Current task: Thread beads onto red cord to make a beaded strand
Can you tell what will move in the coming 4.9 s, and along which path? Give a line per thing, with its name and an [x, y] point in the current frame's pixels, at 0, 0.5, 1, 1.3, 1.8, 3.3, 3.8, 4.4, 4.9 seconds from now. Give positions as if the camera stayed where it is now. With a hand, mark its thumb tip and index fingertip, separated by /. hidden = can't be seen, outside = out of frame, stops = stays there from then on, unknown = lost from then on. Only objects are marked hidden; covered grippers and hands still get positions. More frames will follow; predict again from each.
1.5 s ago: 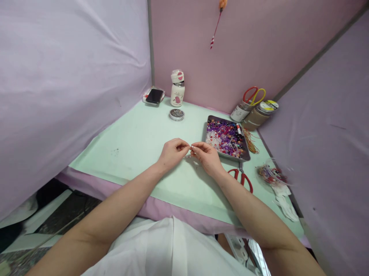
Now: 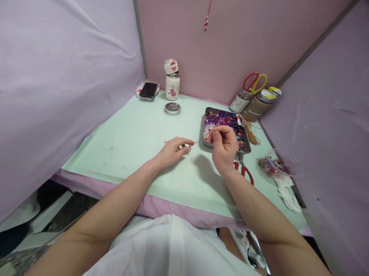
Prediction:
left hand: [189, 148]/[195, 144] [182, 136]/[182, 137] [188, 143]/[189, 143] [189, 149]/[190, 149] [188, 145]/[189, 143] [192, 154]/[190, 157] [190, 149]/[190, 151] [187, 150]/[191, 153] [190, 145]/[189, 147]
right hand: [217, 131]/[214, 132] [203, 137]/[200, 134] [190, 144]/[188, 145] [197, 139]/[195, 137] [191, 141]/[191, 139] [187, 148]/[188, 148] [188, 145]/[190, 148] [189, 145]/[189, 147] [192, 145]/[192, 145]

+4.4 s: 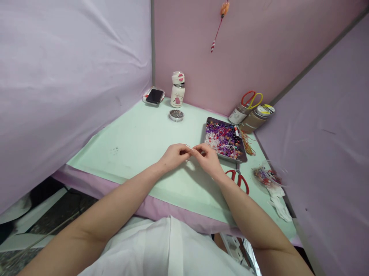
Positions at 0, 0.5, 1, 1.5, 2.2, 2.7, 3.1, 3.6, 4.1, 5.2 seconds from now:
left hand: [190, 154]/[193, 158] [193, 150]/[192, 152] [190, 147]/[189, 149] [191, 148]/[190, 151] [191, 151]/[191, 154] [190, 149]/[189, 151] [191, 150]/[190, 152] [189, 144]/[189, 146] [192, 149]/[191, 151] [190, 146]/[189, 149]

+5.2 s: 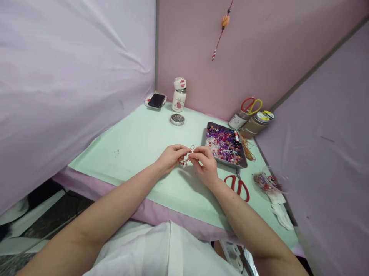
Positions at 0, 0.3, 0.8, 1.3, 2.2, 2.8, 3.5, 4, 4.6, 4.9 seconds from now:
red cord with red and white beads: [186, 159] [185, 159] [187, 158] [189, 158] [191, 163] [189, 167] [185, 164] [184, 164] [187, 162] [187, 161]
left hand: [191, 150]/[191, 153] [189, 150]/[190, 152] [189, 150]/[190, 152] [193, 153]/[193, 156] [197, 161]/[195, 165] [197, 162]/[194, 165] [192, 153]/[191, 156] [193, 154]/[190, 155] [188, 160]/[191, 162] [187, 155]/[190, 157]
right hand: [192, 158]/[188, 157] [194, 153]/[192, 155] [193, 155]/[192, 158] [196, 151]/[196, 155] [197, 153]/[193, 154] [197, 150]/[193, 149] [195, 152]/[198, 156] [196, 152]/[195, 151] [193, 156]/[191, 158] [192, 157]/[192, 157]

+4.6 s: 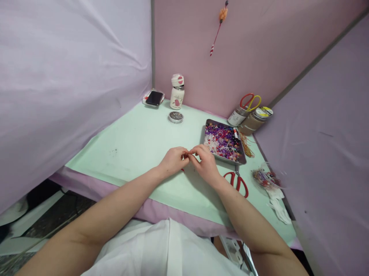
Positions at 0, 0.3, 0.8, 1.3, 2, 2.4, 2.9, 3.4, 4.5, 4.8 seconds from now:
left hand: [187, 158]/[190, 159] [186, 153]/[188, 154] [186, 150]/[188, 152] [187, 152]/[188, 153] [189, 147]/[188, 149] [191, 149]/[191, 150] [191, 150]/[191, 152] [191, 150]/[189, 151] [189, 148]/[187, 150] [189, 147]/[187, 149]
right hand: [191, 154]/[189, 156] [191, 155]/[191, 155] [192, 153]/[193, 156] [194, 151]/[194, 153] [193, 151]/[193, 148] [189, 155]/[190, 157] [187, 161]/[187, 164] [194, 150]/[194, 152] [195, 148]/[195, 149] [188, 154]/[189, 156]

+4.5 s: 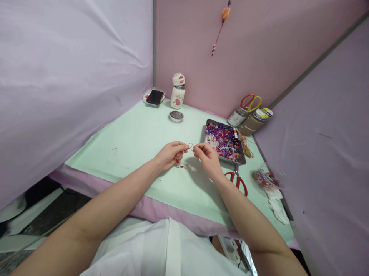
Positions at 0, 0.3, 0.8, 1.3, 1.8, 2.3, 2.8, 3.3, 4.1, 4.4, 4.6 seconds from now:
red cord with red and white beads: [182, 159] [182, 158] [184, 160] [182, 160] [183, 160] [184, 156] [185, 156] [187, 157] [183, 168] [183, 171] [184, 167]
left hand: [190, 147]/[187, 150] [190, 146]/[188, 149] [193, 151]/[192, 154] [190, 147]/[187, 149] [190, 147]/[188, 149] [189, 147]/[189, 149] [191, 150]/[191, 152] [193, 151]/[193, 153] [195, 159]/[192, 163] [197, 164]/[191, 166] [194, 156]/[192, 156]
right hand: [195, 147]/[195, 149] [189, 153]/[189, 156] [195, 148]/[196, 150] [194, 151]/[193, 146] [192, 152]/[191, 152] [191, 152]/[191, 155] [193, 150]/[194, 153] [196, 149]/[196, 149] [194, 151]/[194, 152] [192, 153]/[191, 154] [197, 147]/[195, 150]

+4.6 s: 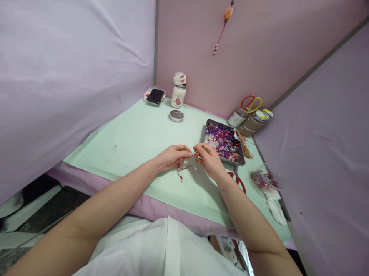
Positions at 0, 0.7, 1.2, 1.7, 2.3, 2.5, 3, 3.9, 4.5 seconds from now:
red cord with red and white beads: [183, 166] [183, 162] [184, 163] [187, 158] [184, 154] [187, 154] [187, 152] [182, 155] [181, 159]
left hand: [194, 155]/[191, 156] [190, 149]/[189, 151] [191, 152]/[190, 153] [186, 154]/[190, 155] [186, 149]/[187, 150] [187, 150]/[189, 152] [187, 151]/[188, 152] [189, 148]/[187, 149] [191, 149]/[189, 150]
right hand: [196, 146]/[195, 149] [193, 150]/[196, 152] [195, 149]/[195, 149] [192, 153]/[188, 153] [197, 151]/[194, 150] [192, 150]/[193, 156] [193, 150]/[193, 153] [197, 148]/[193, 147] [189, 153]/[188, 155]

